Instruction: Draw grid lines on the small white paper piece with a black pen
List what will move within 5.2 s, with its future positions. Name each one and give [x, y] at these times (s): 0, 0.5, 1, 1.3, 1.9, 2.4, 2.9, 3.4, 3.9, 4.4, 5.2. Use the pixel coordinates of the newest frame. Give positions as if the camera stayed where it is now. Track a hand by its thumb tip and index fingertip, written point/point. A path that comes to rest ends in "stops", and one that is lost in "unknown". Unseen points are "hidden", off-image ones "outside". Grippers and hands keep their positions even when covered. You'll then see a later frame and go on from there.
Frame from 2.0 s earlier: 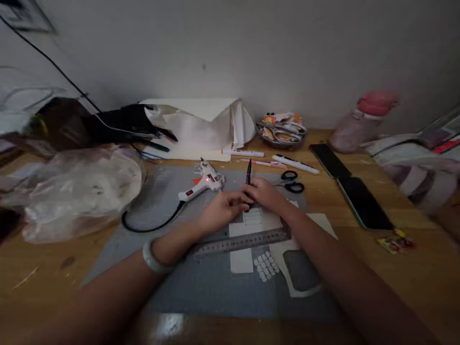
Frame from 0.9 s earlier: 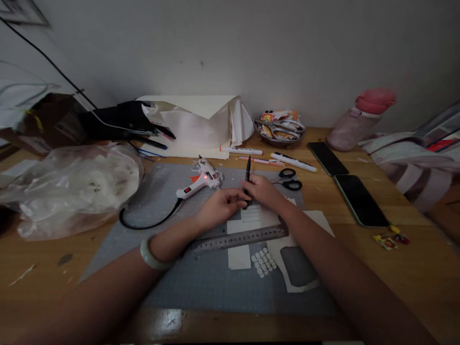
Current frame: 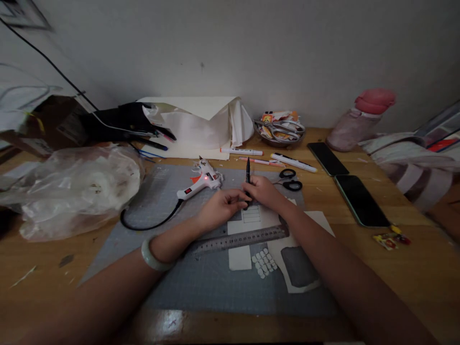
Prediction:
right hand: [243, 186]/[248, 192] [244, 186]/[249, 192] [246, 177]/[248, 185] [246, 176]/[246, 183] [244, 177]/[245, 184] [244, 178]/[245, 184] [244, 178]/[245, 185] [244, 181]/[246, 188] [243, 185]/[246, 191] stops

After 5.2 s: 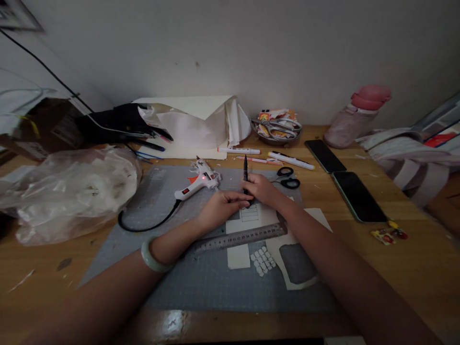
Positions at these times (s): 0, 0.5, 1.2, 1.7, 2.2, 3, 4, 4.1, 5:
black pen: [246, 173] [247, 173] [269, 179] [265, 225] [254, 232] [253, 233] [272, 209] [272, 209] [274, 194]
right hand: [242, 184]/[245, 190] [243, 183]/[248, 189] [259, 182]/[260, 186] [254, 217]/[253, 222] [252, 221]/[248, 226] [255, 223]/[247, 227] [256, 208]/[256, 212] [256, 208]/[256, 212] [258, 195]/[262, 199]

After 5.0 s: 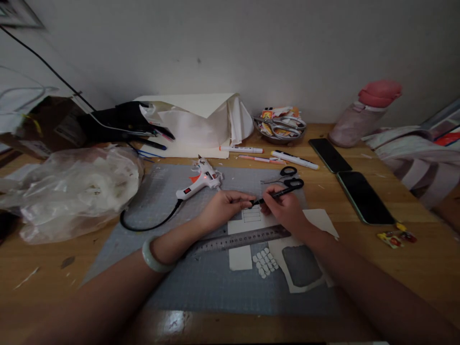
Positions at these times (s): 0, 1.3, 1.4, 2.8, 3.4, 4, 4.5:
black pen: [277, 195] [275, 193] [275, 194] [282, 187] stops
small black piece: [251, 204] [241, 193] [241, 194] [254, 203] stops
left hand: [251, 205]/[258, 200] [240, 190]/[242, 187] [241, 192]/[243, 188] [253, 203]/[259, 199] stops
right hand: [260, 195]/[265, 200] [258, 194]/[263, 198] [257, 193]/[262, 198] [265, 182]/[269, 189] stops

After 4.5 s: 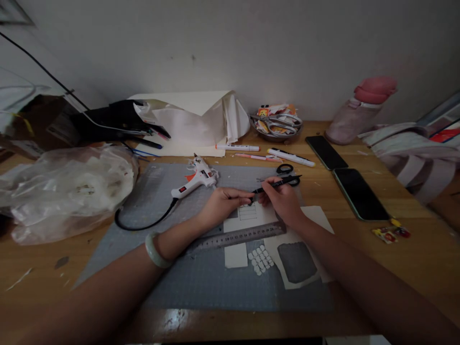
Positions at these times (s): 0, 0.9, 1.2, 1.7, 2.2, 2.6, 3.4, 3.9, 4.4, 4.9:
black pen: [277, 184] [276, 184] [276, 183] [276, 184] [279, 184] [307, 226] [266, 229] [264, 229] [268, 226] [278, 211]
right hand: [259, 182]/[263, 189] [258, 181]/[263, 189] [258, 181]/[263, 189] [258, 181]/[262, 188] [263, 178]/[266, 185] [278, 212]/[276, 210] [255, 221]/[247, 215] [255, 220]/[247, 214] [257, 218]/[250, 214] [263, 206]/[257, 206]

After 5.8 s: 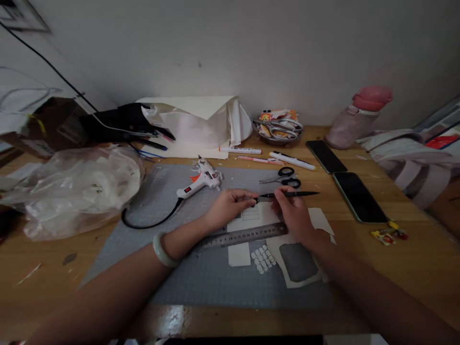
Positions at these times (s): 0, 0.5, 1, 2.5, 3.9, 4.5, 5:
black pen: [288, 195] [276, 187] [276, 187] [276, 195] [282, 192] [280, 199] [278, 201]
small black piece: [255, 201] [255, 202] [254, 203] [245, 194] [254, 201] [249, 195] [250, 199]
left hand: [256, 203]/[260, 199] [256, 202]/[260, 199] [256, 202]/[260, 199] [242, 188]/[245, 186] [253, 201]/[259, 198] [247, 193]/[252, 190] [249, 196]/[253, 194]
right hand: [273, 189]/[276, 196] [263, 187]/[265, 195] [265, 188]/[267, 195] [257, 195]/[263, 200] [265, 189]/[270, 197] [265, 191]/[261, 196] [262, 195]/[259, 202]

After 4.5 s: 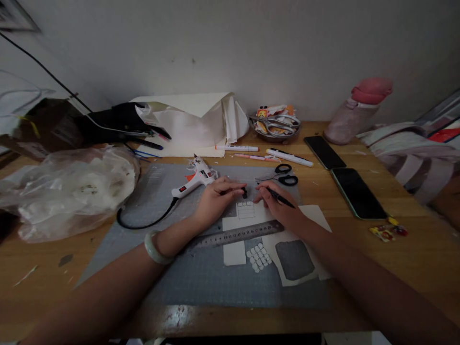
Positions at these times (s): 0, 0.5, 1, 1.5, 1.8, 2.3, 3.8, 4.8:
small black piece: [244, 193] [246, 197] [250, 200] stops
left hand: [242, 190]/[247, 187] [244, 194]/[249, 192] [247, 197]/[253, 194] [247, 196]/[253, 194] [248, 197]/[253, 195] [248, 197]/[253, 195] [250, 198]/[255, 195] [252, 200]/[258, 197]
right hand: [260, 188]/[257, 193] [257, 192]/[255, 200] [264, 184]/[258, 193] [263, 184]/[256, 191] [263, 184]/[255, 192] [263, 185]/[255, 192] [261, 185]/[266, 194] [262, 187]/[266, 194]

